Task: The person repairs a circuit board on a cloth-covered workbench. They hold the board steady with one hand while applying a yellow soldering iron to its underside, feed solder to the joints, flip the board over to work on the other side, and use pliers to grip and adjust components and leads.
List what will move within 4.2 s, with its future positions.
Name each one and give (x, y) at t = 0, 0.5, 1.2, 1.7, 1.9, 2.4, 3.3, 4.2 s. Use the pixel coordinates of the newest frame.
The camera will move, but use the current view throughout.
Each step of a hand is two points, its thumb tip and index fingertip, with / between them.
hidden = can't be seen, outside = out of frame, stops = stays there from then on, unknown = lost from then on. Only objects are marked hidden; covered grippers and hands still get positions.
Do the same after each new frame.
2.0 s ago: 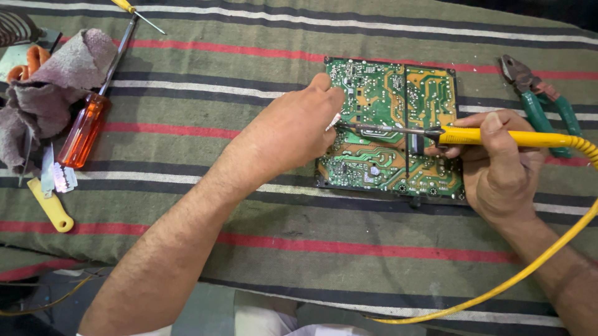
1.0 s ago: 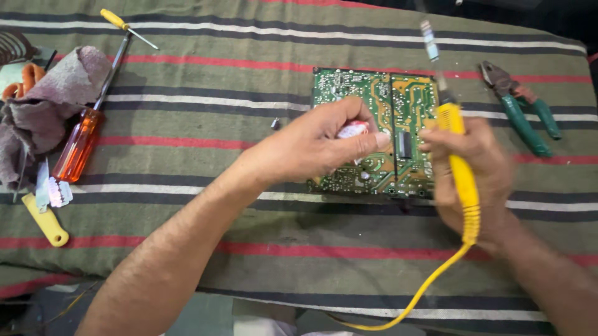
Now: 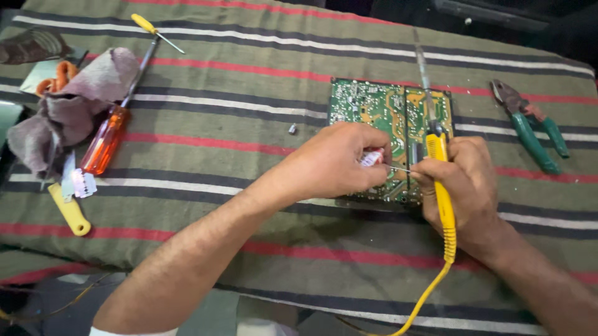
yellow soldering iron: (436, 149) (469, 138) (470, 150) (469, 149) (470, 151) (466, 152) stops
red and white solder wire box: (372, 159) (310, 106) (319, 112) (319, 112) (320, 114) (323, 116) (326, 117) (328, 119)
left hand: (384, 171)/(385, 162) (331, 113)/(329, 106) (325, 124)/(330, 116) (330, 128)/(329, 120) (330, 130)/(330, 123) stops
right hand: (412, 171)/(418, 164) (463, 154)/(468, 131) (504, 140)/(474, 143) (499, 138)/(472, 147) (499, 139)/(471, 149) (493, 140)/(463, 150) (494, 140)/(465, 150) (489, 141)/(460, 151)

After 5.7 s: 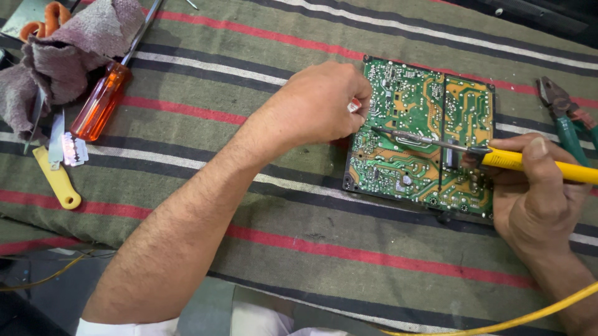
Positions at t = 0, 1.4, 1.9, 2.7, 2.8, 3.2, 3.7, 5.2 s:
right hand: (534, 148)/(496, 156) (546, 146)/(511, 155) (540, 147)/(502, 157) (536, 150)/(496, 159) (536, 150)/(496, 158) (538, 149)/(500, 157) (543, 146)/(505, 158) (543, 149)/(507, 162)

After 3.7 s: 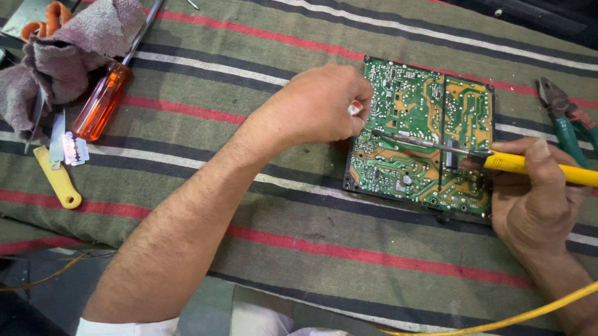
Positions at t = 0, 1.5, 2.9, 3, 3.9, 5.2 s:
yellow soldering iron: (502, 161) (502, 164) (490, 165) (489, 165) (501, 155) (504, 149)
red and white solder wire box: (355, 107) (349, 103) (342, 99) (341, 98) hidden hidden
left hand: (356, 118)/(356, 114) (349, 114)/(349, 111) (343, 111)/(340, 107) (342, 110)/(339, 106) (296, 63)/(296, 64) (320, 116)/(304, 91)
right hand: (540, 148)/(502, 159) (540, 151)/(505, 163) (524, 156)/(493, 165) (523, 155)/(492, 164) (544, 149)/(510, 156) (550, 147)/(507, 151)

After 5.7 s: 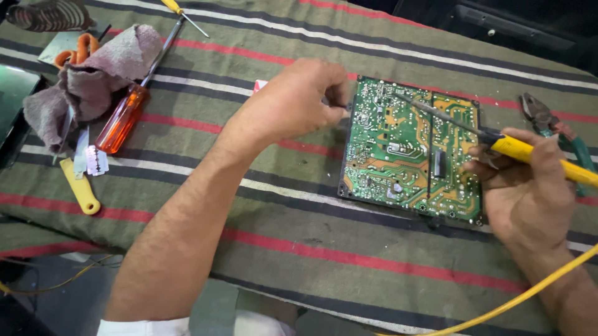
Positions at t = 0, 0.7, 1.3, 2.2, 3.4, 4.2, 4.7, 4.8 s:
yellow soldering iron: (507, 146) (534, 139) (527, 120) (533, 136) (530, 140) stops
small capacitor: (349, 108) hidden hidden (408, 91) (408, 107) stops
left hand: (339, 112)/(336, 104) (370, 117)/(373, 105) (388, 130)/(381, 124) (405, 87)/(404, 96) (412, 96)/(397, 113) (412, 99)/(401, 116) stops
right hand: (553, 145)/(509, 147) (581, 140)/(538, 141) (562, 121)/(534, 112) (572, 121)/(529, 132) (560, 128)/(528, 135) (558, 132)/(526, 138) (562, 131)/(528, 138) (562, 130)/(527, 137)

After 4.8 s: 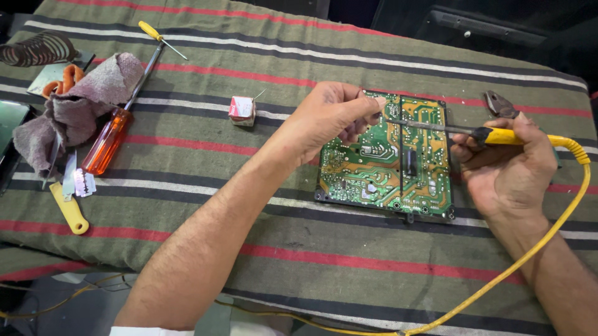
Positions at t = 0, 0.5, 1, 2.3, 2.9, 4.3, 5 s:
yellow soldering iron: (498, 136) (497, 137) (504, 136) (446, 186) (444, 186) outside outside
small capacitor: (378, 114) (379, 116) (378, 112) (371, 87) (371, 88) hidden hidden
left hand: (382, 100)/(373, 120) (382, 102)/(374, 119) (381, 99)/(373, 116) (367, 79)/(364, 90) (368, 79)/(365, 90) outside outside
right hand: (524, 123)/(493, 131) (523, 122)/(492, 132) (532, 121)/(502, 134) (438, 193)/(448, 181) (431, 198)/(440, 184) outside outside

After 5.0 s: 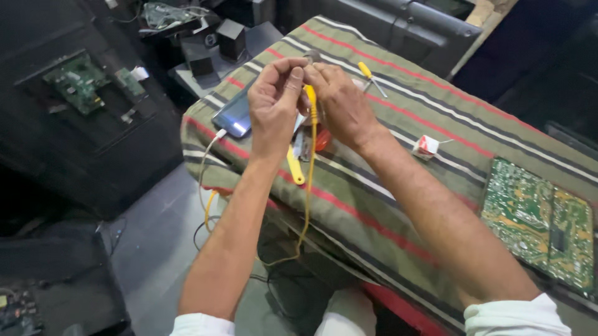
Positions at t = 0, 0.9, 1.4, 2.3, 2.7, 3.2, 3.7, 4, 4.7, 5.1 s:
left hand: (301, 63)/(308, 58) (558, 191)/(564, 194) (547, 198)/(550, 203) (556, 203)/(561, 206) (556, 206)/(563, 206) (558, 211)/(568, 209) (558, 207)/(567, 204) (560, 208)/(568, 205) (559, 207)/(564, 208) (559, 207)/(564, 208)
right hand: (304, 97)/(294, 60) outside outside outside outside (593, 270)/outside outside outside outside outside

